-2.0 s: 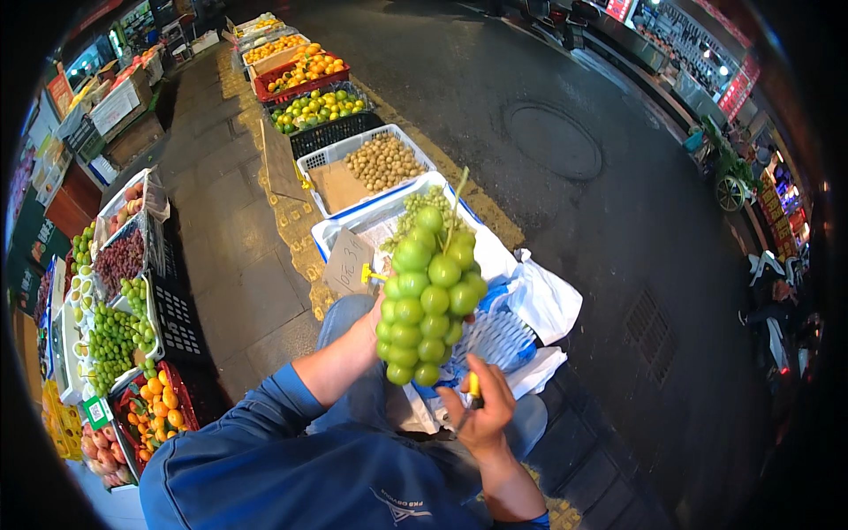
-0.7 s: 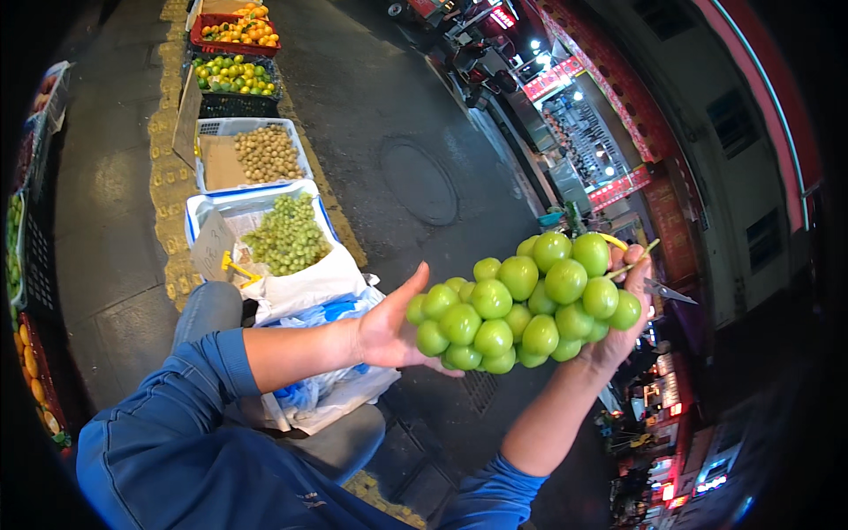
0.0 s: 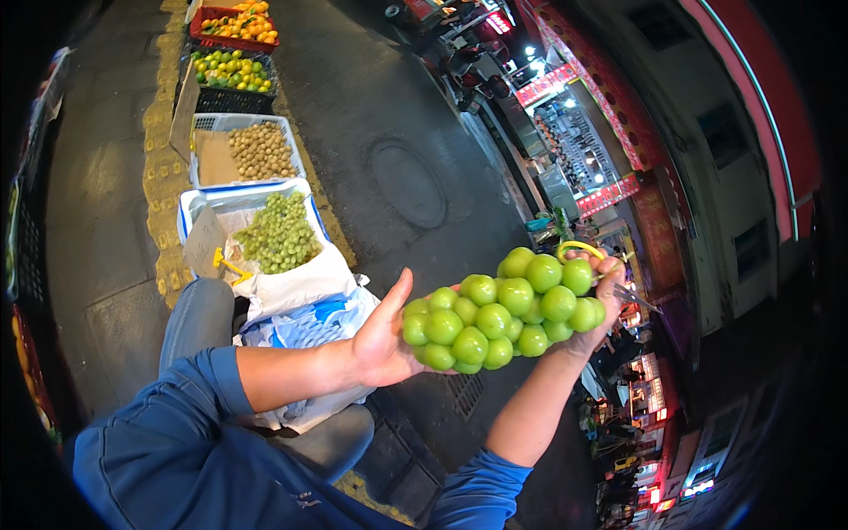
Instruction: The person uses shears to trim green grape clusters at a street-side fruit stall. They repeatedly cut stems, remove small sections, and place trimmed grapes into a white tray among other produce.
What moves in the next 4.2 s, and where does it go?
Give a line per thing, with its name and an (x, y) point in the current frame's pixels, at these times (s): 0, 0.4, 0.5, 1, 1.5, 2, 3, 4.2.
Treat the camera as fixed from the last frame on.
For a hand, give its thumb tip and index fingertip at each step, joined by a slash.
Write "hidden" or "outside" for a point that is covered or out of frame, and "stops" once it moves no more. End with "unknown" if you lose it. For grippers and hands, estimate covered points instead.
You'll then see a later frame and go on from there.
large green grape bunch: (504, 313) (519, 325) (510, 322) (374, 243) hidden hidden hidden hidden
yellow and teal handled shears: (607, 278) (616, 277) (607, 272) (490, 86) hidden hidden hidden hidden
left hand: (405, 269)/(472, 290) (398, 269)/(472, 275) (394, 268)/(466, 277) (293, 229)/(350, 243) unknown
right hand: (621, 271)/(602, 271) (639, 278)/(622, 280) (632, 276)/(613, 276) (517, 124)/(477, 132) unknown

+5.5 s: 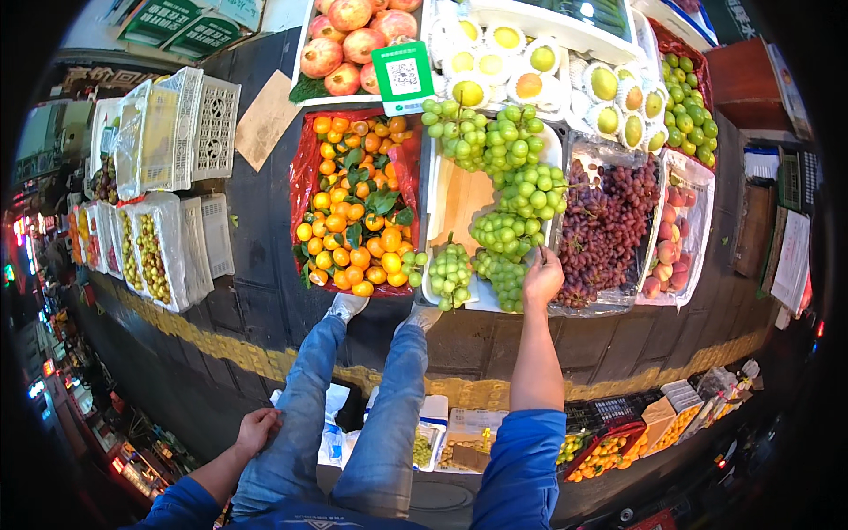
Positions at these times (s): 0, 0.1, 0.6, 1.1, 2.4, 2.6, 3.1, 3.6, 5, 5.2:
yellow and teal handled shears: hidden (541, 256) hidden hidden hidden hidden (440, 395) (306, 427) (288, 421) (291, 416)
left hand: (274, 413)/(280, 414) (275, 413)/(282, 415) (280, 413)/(287, 415) (283, 415)/(291, 417) (286, 416)/(293, 418) (285, 413)/(292, 415) (281, 371)/(284, 366) (269, 354)/(269, 346) (318, 410)/(322, 409) (301, 431)/(313, 432)
right hand: (540, 252)/(543, 247) (542, 252)/(544, 249) (519, 249)/(523, 253) (539, 248)/(537, 260) (553, 244)/(555, 256) (552, 243)/(557, 258) (436, 384)/(428, 390) (311, 427)/(307, 421) (295, 423)/(298, 418) (300, 421)/(301, 410)

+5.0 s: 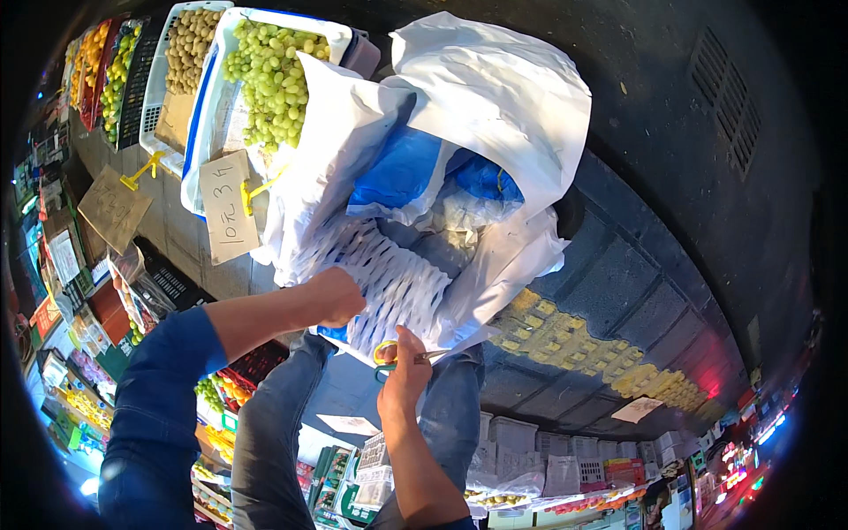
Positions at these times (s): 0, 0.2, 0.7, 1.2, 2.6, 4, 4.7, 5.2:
white foam net sheet: (380, 281) (401, 275) hidden hidden hidden hidden hidden hidden
blue and clear plastic grape wrapper: (477, 189) (477, 189) (485, 194) (433, 195) (449, 180) hidden hidden hidden
left hand: (349, 312)/(345, 305) (385, 328)/(368, 298) (478, 175)/(474, 153) (391, 187)/(392, 172) (430, 266)/(431, 259) unknown
right hand: (402, 336)/(398, 330) (390, 330)/(399, 318) (398, 333)/(389, 326) (391, 334)/(381, 329) (416, 332)/(408, 325) unknown

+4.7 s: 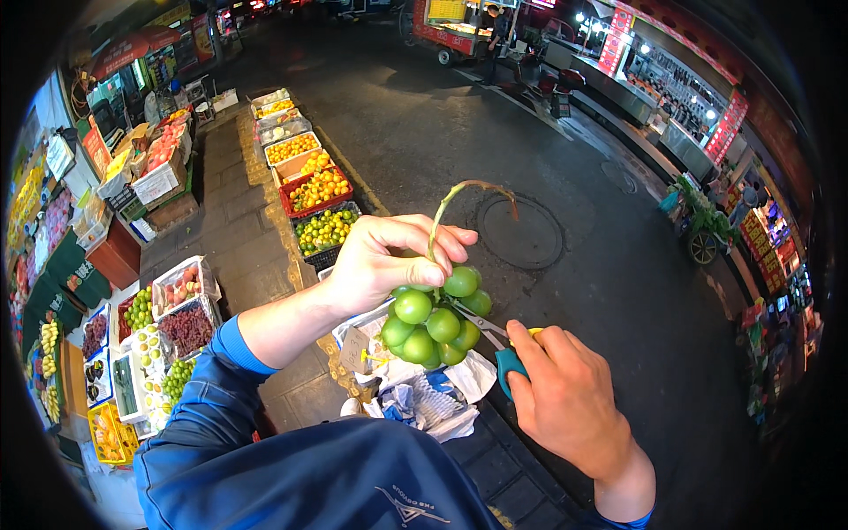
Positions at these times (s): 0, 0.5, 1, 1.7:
yellow and teal handled shears: (501, 342) (580, 355) (552, 299) (567, 309)
green grape bunch with long curved stem: (435, 315) (446, 285) (467, 236) (474, 257)
left hand: (439, 286)/(444, 274) (449, 232)/(453, 228) (475, 136)/(481, 133) (487, 134)/(489, 137)
right hand: (512, 380)/(514, 327) (579, 373)/(582, 319) (577, 323)/(577, 289) (586, 332)/(580, 294)

